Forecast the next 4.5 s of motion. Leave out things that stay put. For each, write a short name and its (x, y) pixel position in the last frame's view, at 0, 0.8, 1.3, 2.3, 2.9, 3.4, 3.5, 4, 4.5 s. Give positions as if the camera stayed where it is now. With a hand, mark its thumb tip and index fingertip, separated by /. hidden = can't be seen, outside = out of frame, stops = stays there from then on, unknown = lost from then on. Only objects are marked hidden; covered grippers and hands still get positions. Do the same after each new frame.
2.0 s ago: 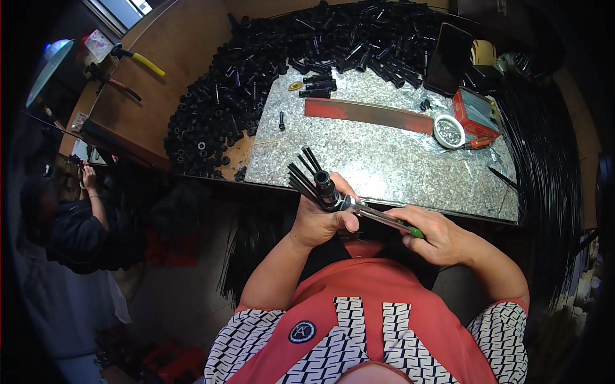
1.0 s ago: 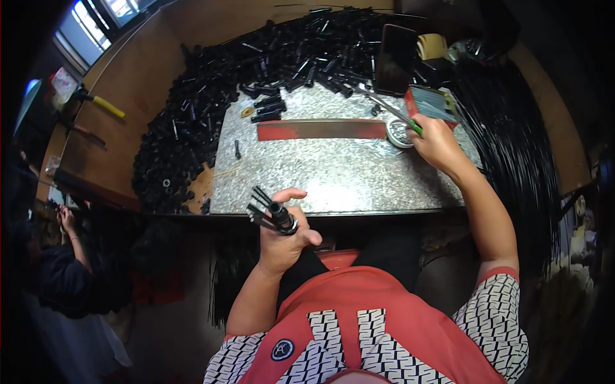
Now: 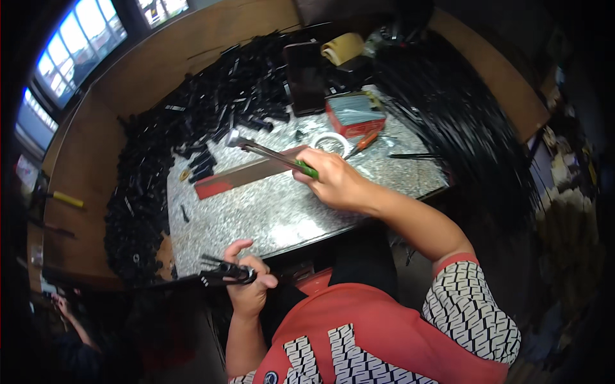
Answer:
green-handled steel pincers: (279, 157) (269, 244) (275, 224) (299, 213) (244, 226) (275, 265) stops
bundle of black umbrella ribs: (232, 274) (243, 264) (243, 263) (248, 255) (203, 280) (202, 280) (202, 280) (205, 279) (209, 277)
left hand: (279, 274)/(246, 239) (282, 283)/(249, 234) (284, 277)/(250, 235) (277, 280)/(254, 232) (237, 303)/(227, 240) (237, 305)/(241, 258) (237, 304)/(240, 257) (239, 303)/(243, 254) (252, 293)/(241, 252)
right hand: (303, 175)/(304, 170) (262, 266)/(259, 256) (264, 265)/(259, 255) (269, 261)/(267, 259) (266, 280)/(254, 255) (312, 259)/(268, 253) (311, 255)/(267, 251) (311, 246)/(266, 246) (317, 256)/(271, 246)

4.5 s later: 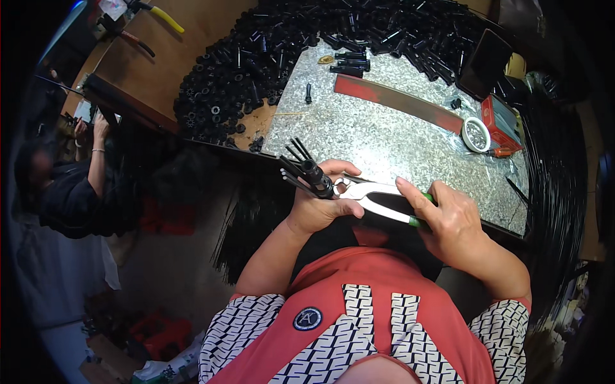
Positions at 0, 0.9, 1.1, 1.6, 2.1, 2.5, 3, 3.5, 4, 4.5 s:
green-handled steel pincers: (382, 200) (380, 202) (382, 190) (401, 157) stops
bundle of black umbrella ribs: (310, 174) (303, 180) (299, 175) (288, 189) (317, 220) (316, 217) (303, 217) (309, 221) (286, 197) (368, 227)
small yellow-brown oval piece: (326, 60) (326, 60) (326, 60) (326, 60) (318, 55) (311, 52) (446, 250) hidden hidden hidden
left hand: (360, 218)/(357, 168) (354, 198)/(351, 185) (352, 191)/(342, 156) (331, 194)/(311, 196) (354, 230)/(331, 216) (354, 228)/(331, 216) (363, 229)/(338, 223) (335, 234)/(321, 221) (221, 179)/(253, 188) (263, 163)/(298, 182)
right hand: (425, 219)/(402, 183) (423, 218)/(396, 186) (419, 210)/(400, 169) (387, 125)/(387, 107) (334, 65)/(334, 57) (316, 56)/(316, 53) (492, 248)/(369, 242) unknown

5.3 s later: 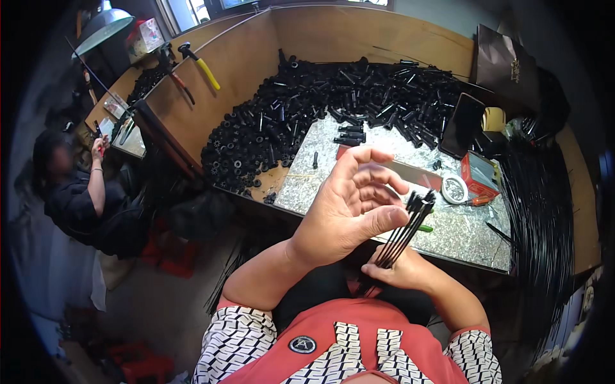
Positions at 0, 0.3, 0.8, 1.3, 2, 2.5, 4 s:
bundle of black umbrella ribs: (399, 242) (393, 246) (393, 230) (392, 223) (399, 212) (398, 214) (394, 217)
black plastic notched umbrella cap: hidden hidden hidden hidden hidden (331, 148) (389, 160)
left hand: (400, 212)/(389, 159) (407, 209)/(409, 187) (404, 193)/(405, 188) (402, 181)/(405, 179) (260, 187)/(259, 183) (329, 157)/(330, 144) (382, 166)/(394, 152)
right hand: (368, 265)/(373, 272) (365, 275)/(370, 274) (397, 216)/(391, 206) (398, 203)/(392, 197) (407, 182)/(407, 173) (395, 186)/(397, 183) (390, 184)/(384, 188)

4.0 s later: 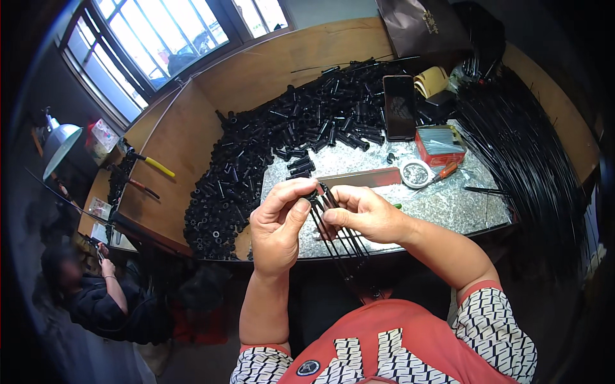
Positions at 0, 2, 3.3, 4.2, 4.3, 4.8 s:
green-handled steel pincers: (397, 206) (397, 206) (361, 223) (374, 206) (374, 209) (375, 234)
bundle of black umbrella ribs: (340, 240) (332, 232) (330, 262) (317, 269) (317, 269) (325, 265)
black plastic notched umbrella cap: (311, 194) (290, 190) (302, 247) (309, 264) (308, 264) (319, 261)
left hand: (308, 202)/(312, 185) (297, 199)/(291, 178) (315, 241)/(302, 218) (331, 256)/(312, 251) (334, 258)/(311, 251) (354, 266)/(320, 238)
right hand: (325, 212)/(324, 217) (313, 224)/(325, 213) (381, 233)/(390, 219) (382, 233)/(392, 222) (387, 234)/(397, 222) (390, 224)/(387, 214)

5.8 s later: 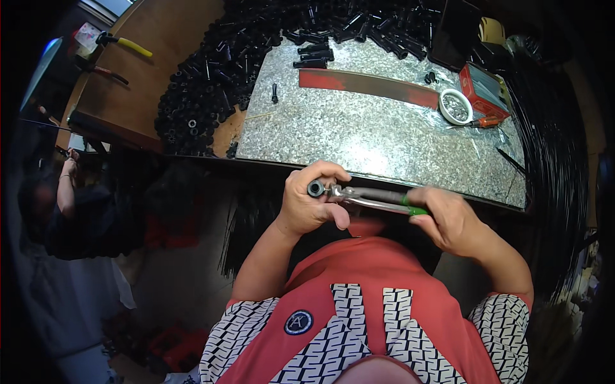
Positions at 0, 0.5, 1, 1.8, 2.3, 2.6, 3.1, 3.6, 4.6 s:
green-handled steel pincers: (382, 200) (390, 203) (385, 205) (438, 87) (430, 90) (434, 82) (416, 129) (366, 203) (343, 193)
bundle of black umbrella ribs: (323, 195) (339, 198) (335, 195) (339, 207) (340, 205) (338, 205) (341, 195) hidden hidden
black plastic notched umbrella cap: (315, 189) (331, 194) (327, 192) (330, 202) (332, 200) (328, 199) (335, 188) hidden hidden
left hand: (346, 226)/(345, 185) (364, 234)/(359, 191) (365, 223)/(355, 181) (370, 235)/(354, 173) (374, 236)/(350, 162) (372, 232)/(345, 161) (378, 220)/(344, 146) (374, 208)/(340, 151) (363, 199)/(329, 146)
right hand: (411, 222)/(417, 204) (431, 222)/(408, 185) (400, 227)/(399, 205) (460, 109)/(467, 107) (461, 107)/(462, 105) (458, 103)/(464, 101) (401, 149)/(402, 146) (345, 205)/(352, 183) (343, 197)/(342, 185)

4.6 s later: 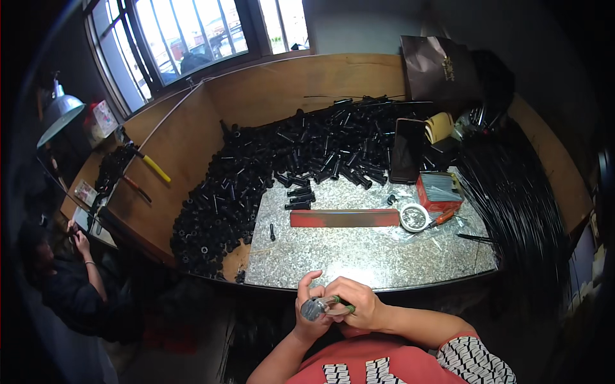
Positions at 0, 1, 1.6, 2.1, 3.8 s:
green-handled steel pincers: (332, 306) (354, 289) (360, 297) (362, 297) (412, 248)
bundle of black umbrella ribs: hidden (294, 300) (304, 303) (308, 302) hidden
black plastic notched umbrella cap: hidden (286, 298) (299, 301) (302, 299) hidden
left hand: (347, 308)/(317, 273) (312, 301)/(288, 263) (336, 314)/(307, 271) (341, 311)/(308, 272) (97, 330)/(132, 297)
right hand: (331, 309)/(329, 300) (375, 304)/(356, 278) (380, 294)/(358, 280) (386, 300)/(359, 281) (508, 206)/(513, 205)

